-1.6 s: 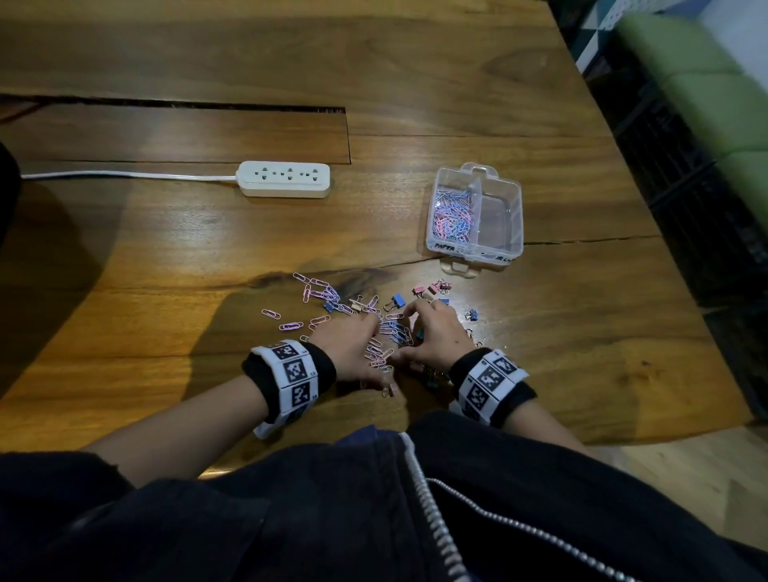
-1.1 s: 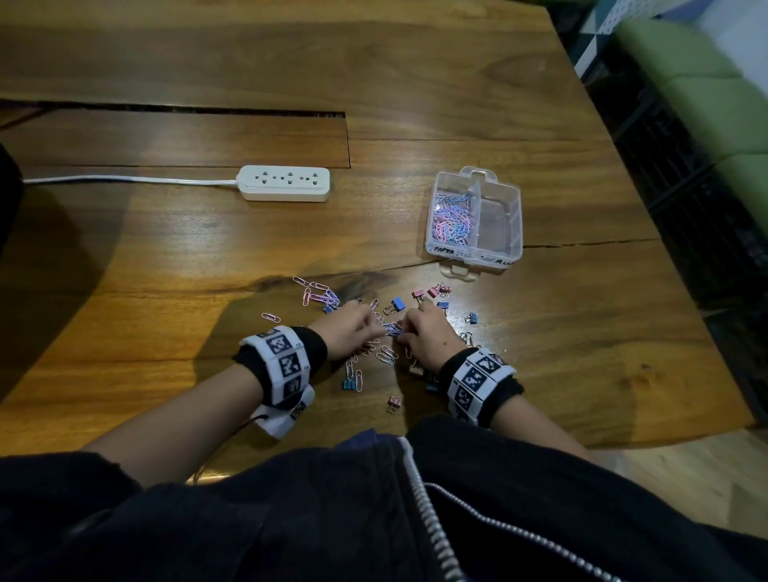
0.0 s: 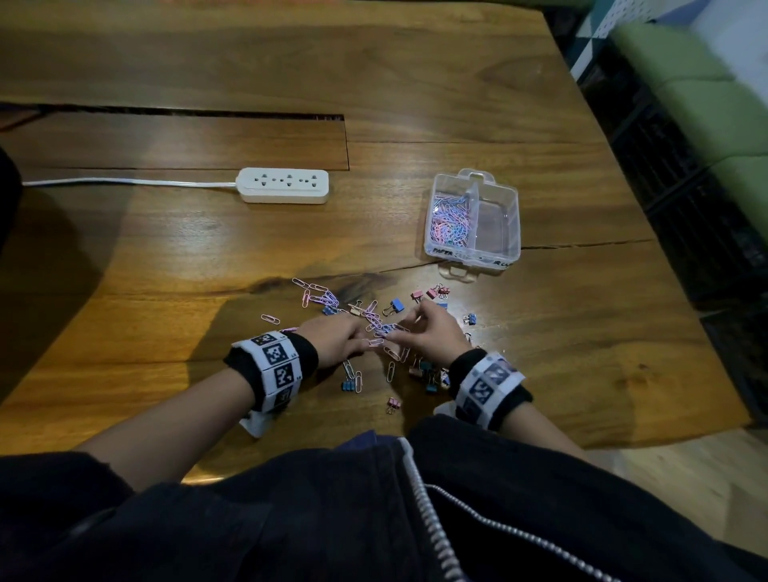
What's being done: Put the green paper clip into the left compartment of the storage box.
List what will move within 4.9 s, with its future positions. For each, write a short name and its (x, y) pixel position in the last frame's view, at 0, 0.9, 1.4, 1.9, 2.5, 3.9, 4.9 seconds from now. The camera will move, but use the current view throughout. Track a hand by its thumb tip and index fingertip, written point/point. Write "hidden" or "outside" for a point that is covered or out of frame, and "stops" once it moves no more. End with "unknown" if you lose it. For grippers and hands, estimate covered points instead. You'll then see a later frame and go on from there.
bunch of pastel paper clips: (366, 344) hidden hidden hidden (444, 221) hidden hidden
left hand: (371, 339)/(358, 341) (370, 354)/(339, 363) (364, 360)/(350, 357) (385, 298)/(371, 306) (436, 201)/(454, 213) (279, 382)/(275, 331) (343, 285)/(352, 280)
right hand: (387, 333)/(406, 325) (421, 311)/(409, 311) (422, 315)/(417, 329) (412, 348)/(415, 337) (465, 270)/(477, 269) (373, 356)/(375, 313) (369, 308)/(361, 298)

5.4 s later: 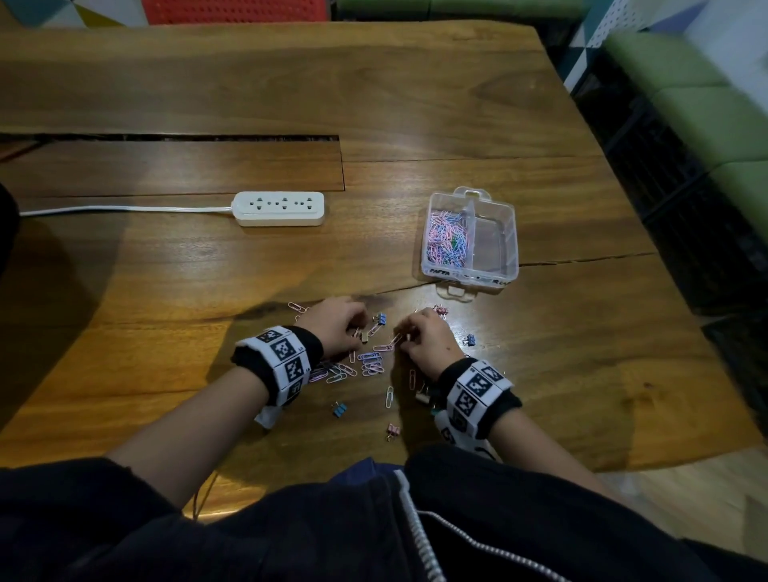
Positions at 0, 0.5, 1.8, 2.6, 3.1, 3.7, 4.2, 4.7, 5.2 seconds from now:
bunch of pastel paper clips: (342, 367) (342, 367) (342, 367) (342, 367) (337, 369) (369, 387) (360, 396) (353, 400) (370, 404)
left hand: (365, 344)/(365, 322) (382, 333)/(374, 326) (376, 376)/(374, 375) (399, 329)/(412, 319) (302, 388)/(310, 337) (355, 362)/(359, 328) (352, 349)/(358, 347) (355, 331)/(348, 345) (370, 374)/(360, 363)
right hand: (403, 342)/(396, 329) (379, 438)/(390, 401) (400, 400)/(407, 386) (406, 377)/(392, 355) (398, 394)/(389, 368) (383, 414)/(384, 361) (365, 393)/(359, 340) (379, 361)/(374, 355) (398, 360)/(395, 353)

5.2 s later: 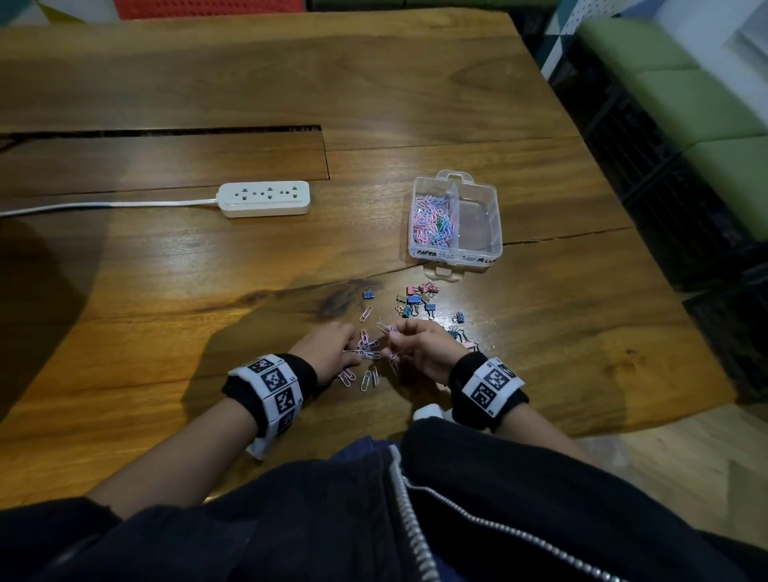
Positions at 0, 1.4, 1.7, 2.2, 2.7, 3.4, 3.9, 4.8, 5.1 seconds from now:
bunch of pastel paper clips: (364, 355) (358, 348) (325, 351) (330, 322) (336, 292) (431, 212) hidden hidden hidden
small bunch of pastel paper clips: hidden hidden hidden (352, 350) (352, 350) (352, 350) (352, 350) (376, 349) (341, 333)
left hand: (364, 355)/(353, 345) (353, 349)/(340, 351) (331, 332)/(332, 337) (335, 366)/(317, 357) (341, 280)/(345, 283) (431, 160)/(430, 199) (342, 353)/(344, 311) (361, 335)/(367, 333) (346, 315)/(356, 313)
right hand: (390, 338)/(387, 331) (358, 369)/(361, 334) (361, 348)/(365, 336) (381, 322)/(390, 331) (429, 206)/(428, 207) (454, 213)/(454, 208) (396, 361)/(396, 342) (388, 357)/(382, 334) (382, 354)/(376, 339)

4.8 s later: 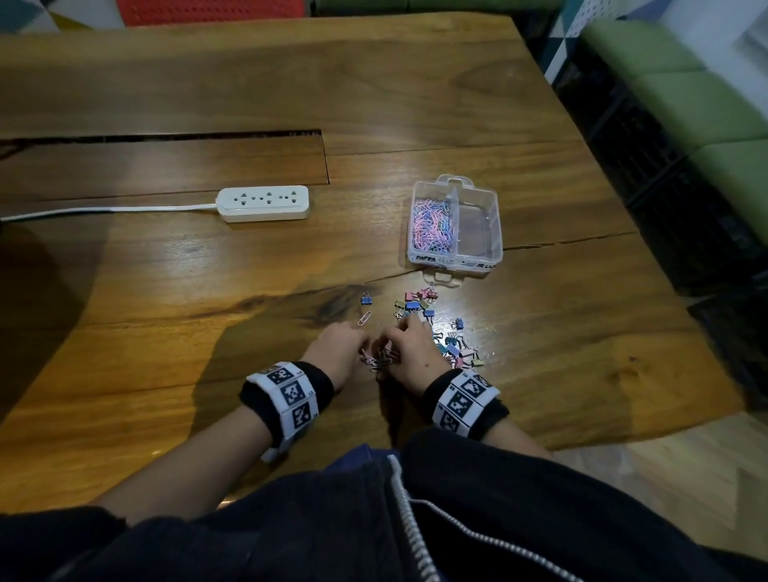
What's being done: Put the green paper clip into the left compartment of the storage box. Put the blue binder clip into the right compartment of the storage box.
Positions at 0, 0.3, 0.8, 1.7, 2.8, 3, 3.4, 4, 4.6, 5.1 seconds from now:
small bunch of pastel paper clips: (374, 355) (339, 340) (358, 354) hidden hidden (351, 333) (346, 334) (338, 337) (433, 219) hidden
left hand: (358, 342)/(366, 340) (343, 322)/(353, 320) (356, 347)/(347, 348) (374, 357)/(368, 351) (387, 334)/(376, 338) (366, 317)/(368, 317) (370, 308)/(360, 309) (345, 315)/(350, 323) (437, 159)/(437, 200) (401, 273)/(410, 264)
right hand: (386, 364)/(380, 341) (380, 361)/(374, 346) (387, 358)/(382, 349) (412, 338)/(414, 339) (403, 371)/(392, 356) (397, 366)/(389, 356) (401, 335)/(393, 338) (378, 350)/(380, 337) (465, 220)/(455, 224) (473, 223)/(456, 218)

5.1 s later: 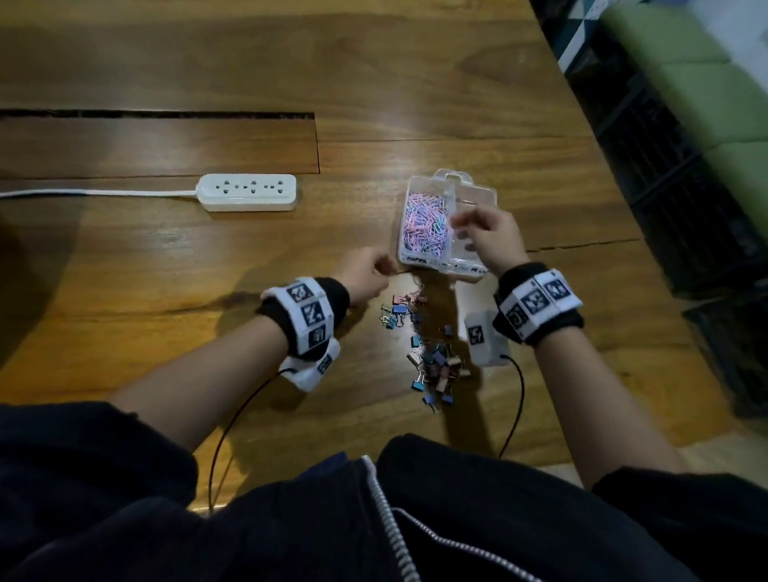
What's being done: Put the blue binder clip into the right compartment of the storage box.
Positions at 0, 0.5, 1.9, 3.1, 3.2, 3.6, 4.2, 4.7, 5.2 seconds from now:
clear plastic storage box: (446, 226) (446, 226) (446, 226) (446, 226) (446, 226) (446, 226) (412, 223) stops
blue binder clip: (351, 302) (351, 302) hidden hidden hidden hidden (446, 224) (428, 243) (428, 243)
bunch of pink binder clips: (410, 299) (410, 299) (410, 299) (410, 299) (410, 299) (410, 299) (410, 299) (407, 285) (403, 270)
bunch of mixed binder clips: hidden (440, 362) (455, 328) (426, 350) (433, 351) (487, 235) (458, 231) (435, 228) (435, 228)
left hand: (387, 277)/(398, 267) (384, 345)/(402, 319) (393, 349)/(404, 312) (375, 346)/(385, 324) (371, 340)/(382, 332) (374, 350)/(380, 346) (449, 231)/(459, 229) (405, 313)/(425, 286) (396, 312)/(402, 311)
right hand: (467, 227)/(450, 220) (471, 355)/(460, 339) (438, 351)/(443, 310) (424, 353)/(418, 345) (426, 352)/(423, 345) (471, 235)/(473, 229) (455, 253)/(452, 241) (412, 330)/(426, 288) (418, 325)/(415, 316)

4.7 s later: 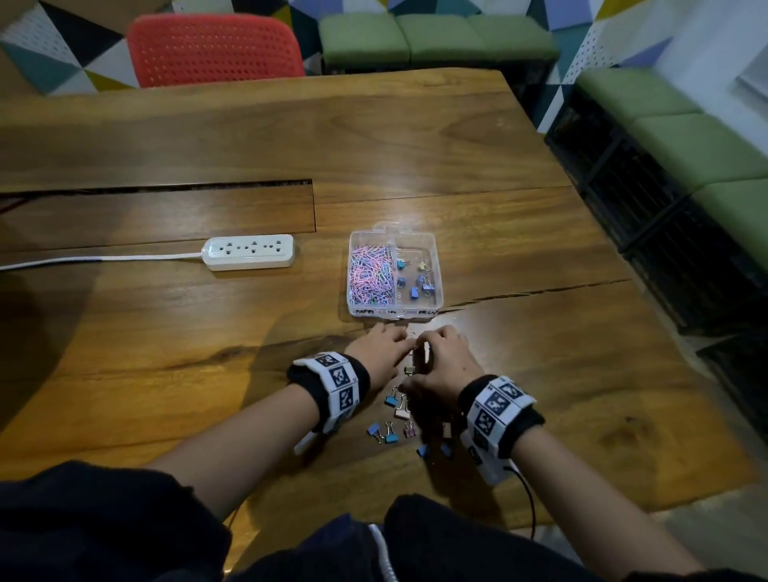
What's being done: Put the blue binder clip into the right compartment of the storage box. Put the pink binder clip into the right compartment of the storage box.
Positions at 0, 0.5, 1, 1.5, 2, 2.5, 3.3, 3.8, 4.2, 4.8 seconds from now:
bunch of pink binder clips: (399, 332) (393, 318) (388, 303) (406, 300) (406, 300) (406, 300) (406, 300) hidden hidden hidden
teal binder clip: (335, 428) (335, 428) (335, 428) (351, 415) hidden hidden (353, 438) (402, 330) (424, 287) hidden
left hand: (397, 361)/(416, 334) (387, 361)/(394, 360) (399, 309)/(404, 297) (353, 414)/(360, 402) (394, 435)/(401, 405) (378, 430)/(381, 425) (360, 438)/(368, 427) (408, 339)/(416, 329) (429, 294)/(433, 282) (434, 431)/(435, 399)
right hand: (404, 378)/(417, 336) (410, 373)/(407, 364) (423, 332)/(421, 329) (404, 396)/(403, 365) (406, 405)/(393, 394) (407, 411)/(404, 401) (438, 409)/(433, 371) (457, 407)/(446, 397) (450, 413)/(444, 397) (443, 325)/(439, 314)

